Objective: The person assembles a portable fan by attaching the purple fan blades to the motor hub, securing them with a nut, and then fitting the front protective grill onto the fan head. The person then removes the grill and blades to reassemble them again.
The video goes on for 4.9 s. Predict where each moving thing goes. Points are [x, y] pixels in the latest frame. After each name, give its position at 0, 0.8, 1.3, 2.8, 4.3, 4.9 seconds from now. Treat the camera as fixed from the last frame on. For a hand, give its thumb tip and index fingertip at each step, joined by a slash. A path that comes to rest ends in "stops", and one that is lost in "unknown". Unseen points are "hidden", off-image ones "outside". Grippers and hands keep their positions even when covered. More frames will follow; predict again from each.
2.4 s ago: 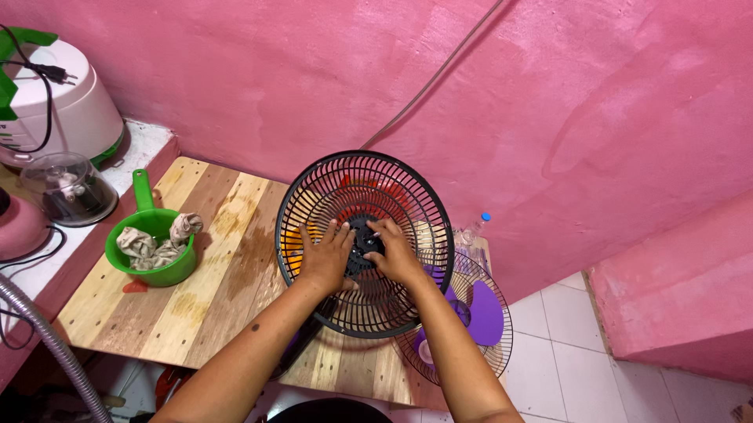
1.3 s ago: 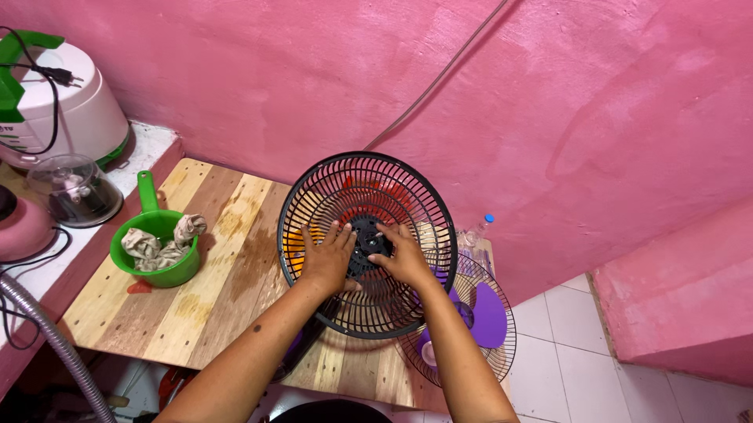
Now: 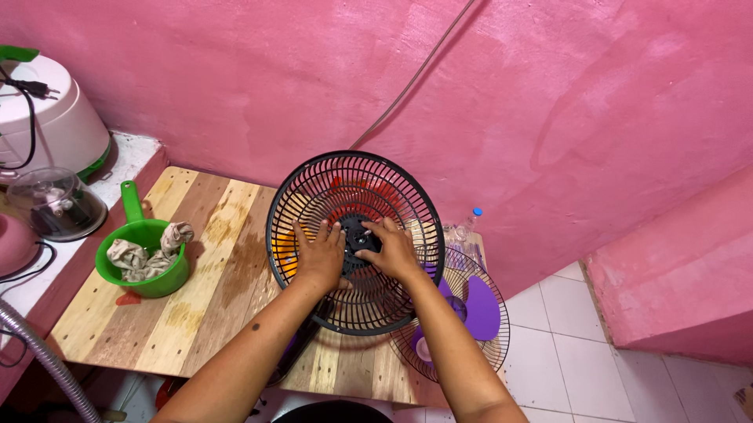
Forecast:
right hand: [357, 257]/[365, 224] [355, 257]/[379, 240] [359, 254]/[373, 234] [356, 256]/[375, 232] [356, 254]/[375, 227] [357, 256]/[358, 220]

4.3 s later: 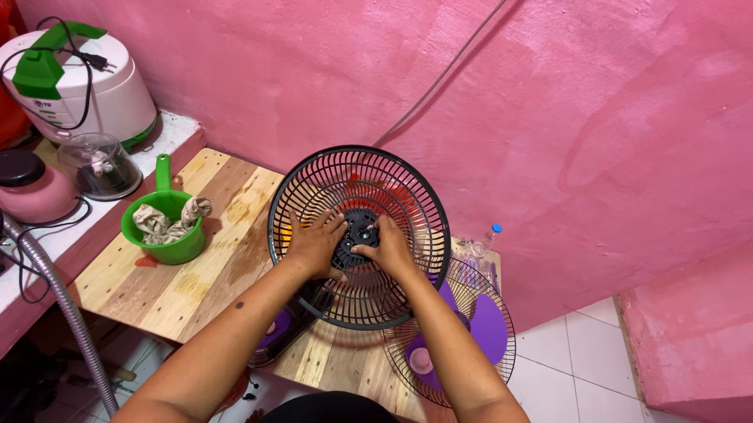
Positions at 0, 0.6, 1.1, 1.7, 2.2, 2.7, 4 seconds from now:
left hand: [341, 285]/[343, 222] [341, 288]/[342, 227] [252, 230]/[281, 231] [327, 283]/[321, 257] [304, 223]/[318, 194] [338, 242]/[351, 215] [347, 268]/[352, 215]
right hand: [353, 251]/[377, 227] [354, 252]/[359, 217] [354, 252]/[361, 218] [354, 254]/[362, 219] [355, 255]/[366, 221] [355, 252]/[367, 218] [361, 252]/[371, 223]

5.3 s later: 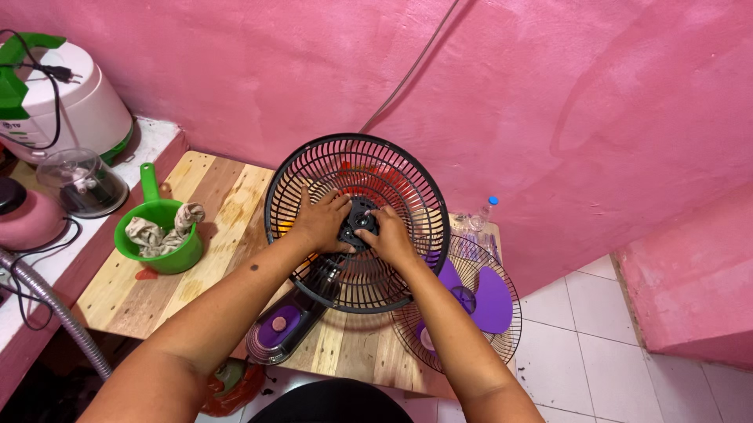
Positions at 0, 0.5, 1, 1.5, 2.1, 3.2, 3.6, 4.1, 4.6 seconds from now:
purple fan blades: [462, 302] [462, 302] [462, 302] [459, 307] [474, 287] [384, 211] [388, 219] [391, 215] [363, 231]
left hand: [350, 254]/[347, 202] [348, 253]/[348, 201] [351, 237]/[349, 205] [350, 243]/[350, 208] [349, 252]/[348, 205] [345, 256]/[351, 206] [337, 273]/[332, 252] [323, 259]/[356, 220] [338, 261]/[355, 232]
right hand: [359, 234]/[371, 213] [354, 231]/[372, 215] [473, 241]/[484, 232] [443, 313]/[462, 292] [457, 289]/[475, 268] [420, 213]/[400, 190] [422, 230]/[393, 215] [421, 231]/[404, 219] [394, 232]/[389, 227]

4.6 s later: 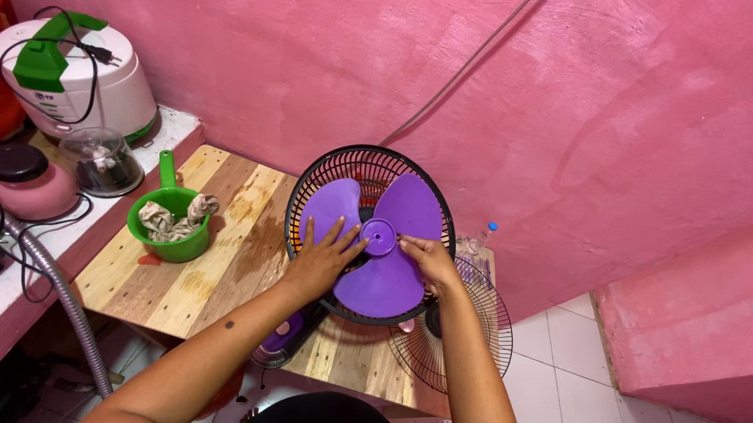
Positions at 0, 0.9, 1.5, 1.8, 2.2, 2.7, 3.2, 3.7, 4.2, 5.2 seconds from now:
black fan with rear grill: [371, 235] [366, 238] [367, 236] [363, 236] [364, 235] [361, 236] [358, 237] [355, 238] [354, 238] [362, 235]
purple fan blades: [378, 237] [393, 224] [435, 212] [426, 213] [420, 216] [416, 217] [414, 221] [387, 222] [393, 214] [369, 227]
left hand: [347, 264]/[367, 238] [347, 266]/[357, 215] [345, 266]/[344, 219] [346, 280]/[348, 253] [327, 304]/[323, 297] [317, 309]/[321, 298] [313, 306]/[319, 301] [315, 306]/[318, 302] [317, 306]/[321, 302] [321, 306]/[324, 297]
right hand: [402, 243]/[396, 238] [390, 245]/[391, 202] [466, 227]/[464, 190] [463, 229]/[460, 193] [456, 228]/[453, 194] [451, 229]/[448, 197] [429, 234]/[432, 207] [399, 235]/[397, 197] [408, 230]/[404, 203] [375, 250]/[368, 210]

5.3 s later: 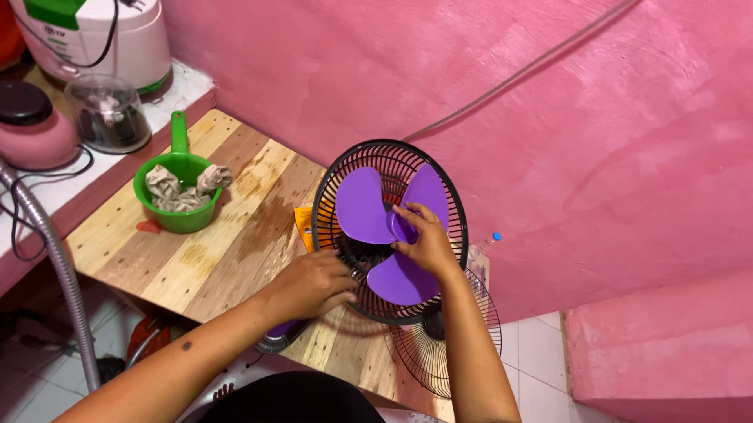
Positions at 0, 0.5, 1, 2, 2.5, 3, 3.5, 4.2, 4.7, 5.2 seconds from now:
white cap nut: [404, 327] [404, 327] [432, 310] [497, 270] [410, 228] stops
left hand: [350, 298]/[352, 285] [384, 245]/[390, 227] [378, 252]/[386, 231] [382, 249]/[391, 229] [384, 249]/[389, 229] [386, 251]/[389, 227] [387, 252]/[388, 227] [368, 260]/[376, 244] stops
right hand: [394, 247]/[394, 207] [391, 252]/[400, 208] [398, 246]/[406, 211] [477, 270]/[501, 270] [395, 238]/[412, 214] [401, 236]/[407, 213] [407, 237]/[404, 217] [399, 231]/[405, 217] [409, 234]/[396, 215] [417, 230]/[396, 204]

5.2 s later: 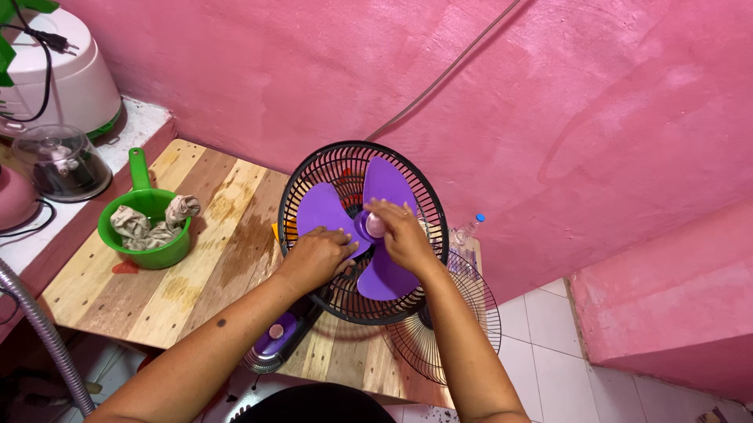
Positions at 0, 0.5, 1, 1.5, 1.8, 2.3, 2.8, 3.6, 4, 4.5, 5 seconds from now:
right hand: [390, 226]/[365, 204] [377, 228]/[374, 215] [378, 231]/[376, 211] [399, 226]/[381, 205] [398, 229]/[383, 213] [385, 238]/[366, 234] [372, 232]/[380, 221] [371, 230]/[375, 214] [364, 223]/[383, 221] [366, 225]/[382, 219] [366, 229]/[376, 215]

